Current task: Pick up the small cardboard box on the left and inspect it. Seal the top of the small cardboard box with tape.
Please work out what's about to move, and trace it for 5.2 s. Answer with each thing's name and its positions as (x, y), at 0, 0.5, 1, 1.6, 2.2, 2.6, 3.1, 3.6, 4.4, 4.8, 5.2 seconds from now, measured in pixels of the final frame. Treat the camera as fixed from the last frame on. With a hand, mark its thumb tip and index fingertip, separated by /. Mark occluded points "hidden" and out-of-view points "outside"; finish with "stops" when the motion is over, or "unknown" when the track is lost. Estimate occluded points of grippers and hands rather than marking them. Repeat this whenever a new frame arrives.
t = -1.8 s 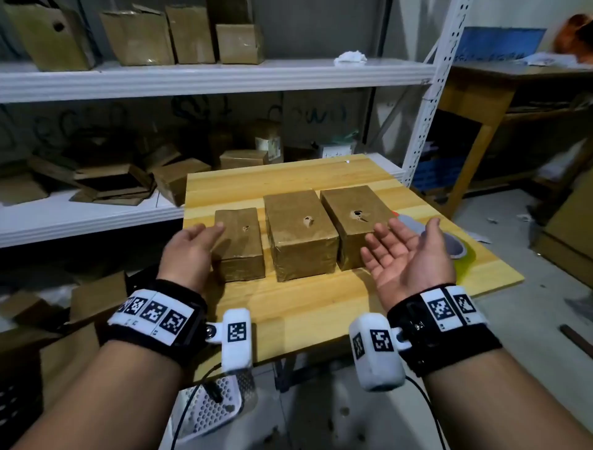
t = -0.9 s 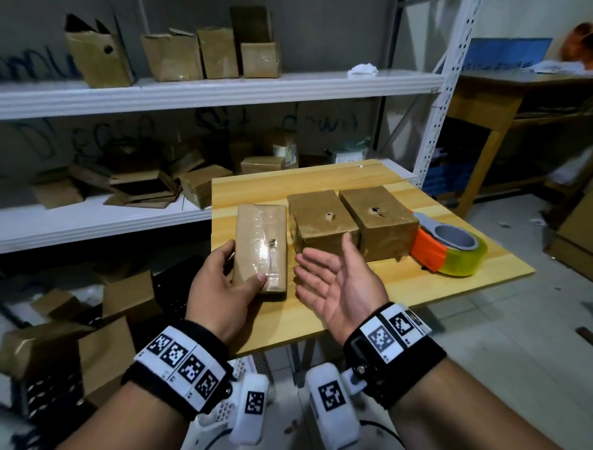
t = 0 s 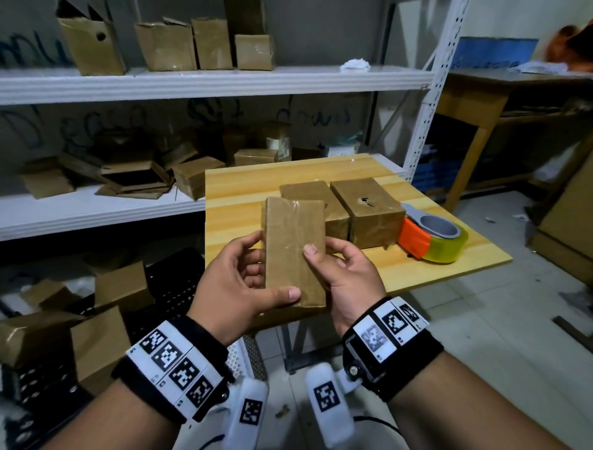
small flat cardboard box: (295, 253) (287, 255) (294, 260) (259, 245) (257, 277) (259, 277) (247, 291) stops
orange tape dispenser with tape roll: (432, 236) (432, 236) (432, 236) (432, 236) (412, 225) (420, 231) (406, 219) (291, 257) (290, 252) (328, 248) (344, 256)
left hand: (295, 300)/(264, 234) (294, 295)/(258, 240) (305, 302)/(266, 242) (273, 268)/(223, 233) (266, 279)/(228, 259) (263, 280)/(230, 259) (242, 241)/(229, 233) (238, 214)/(260, 227) (235, 227)/(244, 240) (209, 225)/(219, 235) (216, 241)/(200, 223)
right hand: (307, 253)/(314, 240) (306, 256)/(305, 246) (310, 252)/(312, 253) (415, 198)/(392, 213) (385, 232)/(413, 224) (417, 228)/(434, 219) (412, 167)/(425, 199) (285, 223)/(304, 221) (273, 222)/(300, 220) (310, 216)/(337, 217) (326, 225)/(352, 225)

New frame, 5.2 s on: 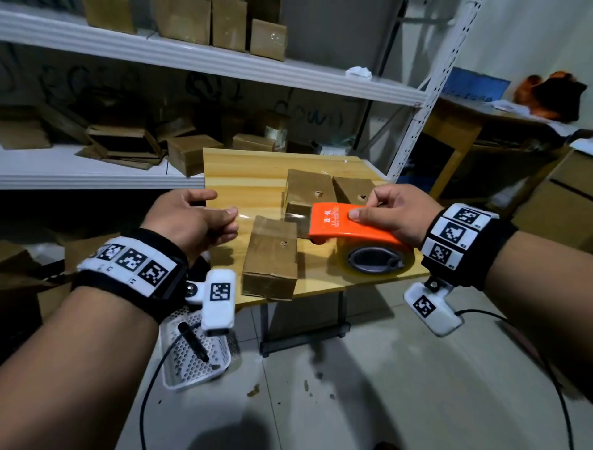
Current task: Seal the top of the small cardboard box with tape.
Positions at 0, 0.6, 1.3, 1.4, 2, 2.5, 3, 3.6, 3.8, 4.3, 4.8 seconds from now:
small flat cardboard box: (271, 258) (271, 258) (271, 258) (274, 258) (285, 249) (286, 249) (286, 248) (287, 207) (282, 218) (282, 227) (351, 230)
orange tape dispenser with tape roll: (362, 239) (364, 251) (354, 262) (353, 264) (353, 264) (367, 269) (384, 275) (374, 272) (355, 244) (331, 252) (389, 252)
left hand: (236, 214)/(218, 196) (233, 236)/(215, 220) (245, 259)/(248, 252) (243, 248)/(251, 251) (313, 278)/(279, 237) (297, 260)/(268, 233) (295, 258)/(266, 232) (293, 239)/(255, 185) (286, 238)/(250, 197) (281, 239)/(250, 208) (331, 270)/(297, 213)
right hand: (344, 212)/(364, 215) (341, 225)/(361, 229) (330, 236)/(352, 238) (329, 238)/(351, 239) (331, 235)/(352, 240) (343, 238)/(368, 244) (359, 244)/(383, 250) (351, 241)/(379, 252) (349, 223)/(368, 230) (324, 257)/(338, 241) (354, 212)/(358, 199)

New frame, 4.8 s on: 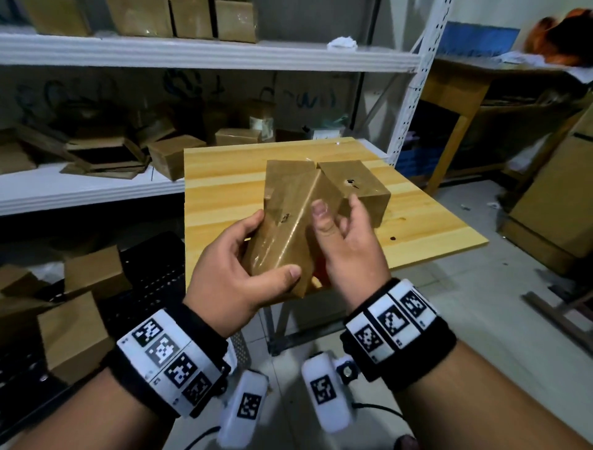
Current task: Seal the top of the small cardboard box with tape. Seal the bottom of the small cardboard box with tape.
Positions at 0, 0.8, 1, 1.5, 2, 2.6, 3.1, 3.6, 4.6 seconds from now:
small flat cardboard box: (293, 232) (295, 243) (294, 244) (302, 249) (302, 250) (300, 250) (291, 257) (286, 251) (244, 259)
orange tape dispenser with tape roll: (322, 271) (322, 271) (322, 271) (322, 271) (322, 271) (322, 271) (322, 271) (322, 271) (317, 242)
left hand: (296, 276)/(263, 211) (282, 230)/(262, 208) (284, 240)/(283, 221) (266, 236)/(283, 220) (271, 236)/(270, 218) (273, 238)/(271, 221) (275, 240)/(267, 222) (270, 241)/(249, 216) (229, 243)/(212, 254)
right hand: (314, 205)/(333, 186) (332, 224)/(308, 222) (326, 205)/(312, 212) (312, 232)/(311, 214) (283, 237)/(309, 210) (329, 221)/(314, 214) (319, 229)/(322, 200) (320, 233)/(302, 233) (315, 240)/(325, 216)

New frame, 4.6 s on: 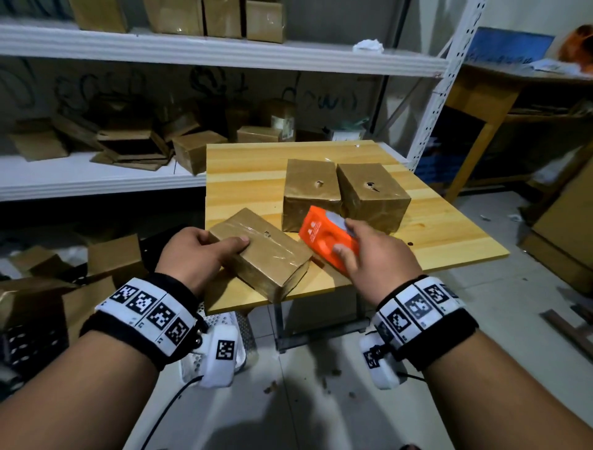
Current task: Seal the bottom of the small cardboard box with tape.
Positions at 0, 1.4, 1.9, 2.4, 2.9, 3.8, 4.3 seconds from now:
small flat cardboard box: (261, 254) (265, 258) (265, 258) (265, 258) (265, 258) (273, 255) (279, 254)
orange tape dispenser with tape roll: (335, 242) (341, 260) (353, 268) (351, 277) (352, 282) (360, 290) (389, 299)
left hand: (249, 237)/(231, 247) (240, 190)/(233, 213) (236, 200)/(228, 216) (240, 218)/(229, 234) (229, 215)/(226, 231) (313, 291)/(252, 232) (309, 276)/(248, 228)
right hand: (333, 240)/(343, 217) (339, 230)/(340, 239) (347, 234)/(351, 250) (339, 241)/(346, 261) (340, 243)/(347, 265) (347, 246)/(352, 268) (379, 256)/(378, 277)

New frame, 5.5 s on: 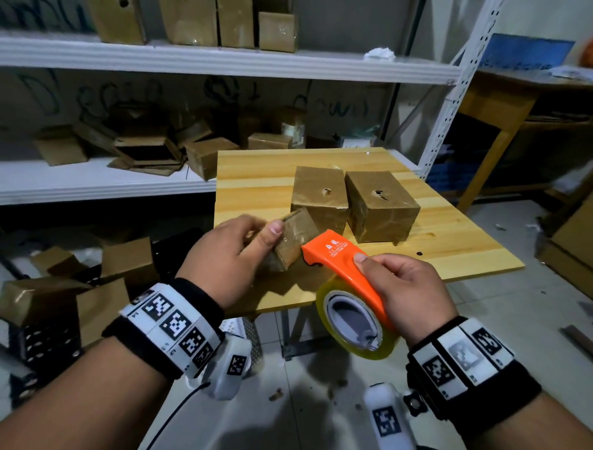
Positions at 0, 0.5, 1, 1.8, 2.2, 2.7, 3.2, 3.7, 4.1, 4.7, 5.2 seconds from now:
small flat cardboard box: (283, 243) (269, 241) (267, 244) (249, 243) (248, 238) (238, 229) (260, 237) (262, 243) (267, 254) (272, 247) (274, 237)
orange tape dispenser with tape roll: (351, 294) (333, 266) (337, 276) (340, 309) (333, 304) (334, 299) (339, 292) (336, 289) (339, 293) (341, 287) (347, 293)
left hand: (279, 219)/(269, 227) (281, 247)/(259, 202) (281, 243)/(260, 210) (232, 212)/(231, 219) (227, 206)/(232, 215) (209, 200)/(211, 220) (227, 210)/(241, 219) (247, 201)/(238, 211) (283, 298)/(252, 222) (285, 256)/(280, 214) (266, 223)/(269, 203)
right hand: (353, 253)/(349, 277) (342, 225)/(336, 247) (348, 236)/(340, 254) (338, 268)/(336, 287) (334, 267)/(331, 283) (338, 265)/(334, 276) (347, 258)/(341, 268) (346, 252)/(339, 267) (345, 251)/(338, 270) (347, 249)/(338, 264) (357, 256)/(347, 270)

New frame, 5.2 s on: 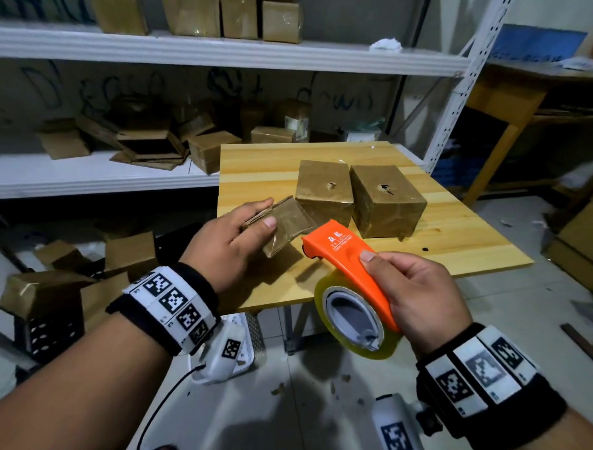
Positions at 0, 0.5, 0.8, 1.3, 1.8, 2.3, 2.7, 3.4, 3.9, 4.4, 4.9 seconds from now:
small flat cardboard box: (278, 232) (274, 237) (268, 236) (267, 235) (255, 230) (249, 221) (249, 226) (266, 250) (267, 261) (269, 265) (271, 269)
orange tape dispenser with tape roll: (353, 289) (329, 272) (324, 267) (331, 275) (331, 289) (333, 303) (333, 298) (343, 300) (344, 315) (377, 334) (370, 372)
left hand: (270, 217)/(273, 197) (254, 191)/(272, 201) (270, 220)/(271, 194) (263, 214)/(258, 183) (243, 196)/(241, 176) (213, 183)/(220, 192) (209, 189)/(218, 195) (229, 213)/(236, 213) (285, 259)/(299, 228) (287, 266)/(300, 239) (288, 268)/(302, 243)
right hand: (363, 251)/(352, 266) (344, 236)/(334, 252) (337, 228)/(328, 246) (344, 238)/(332, 253) (340, 251)/(331, 266) (337, 265)/(332, 278) (339, 262)/(334, 272) (345, 261)/(341, 275) (342, 273)/(342, 290) (373, 297)/(370, 310) (358, 311)/(361, 345)

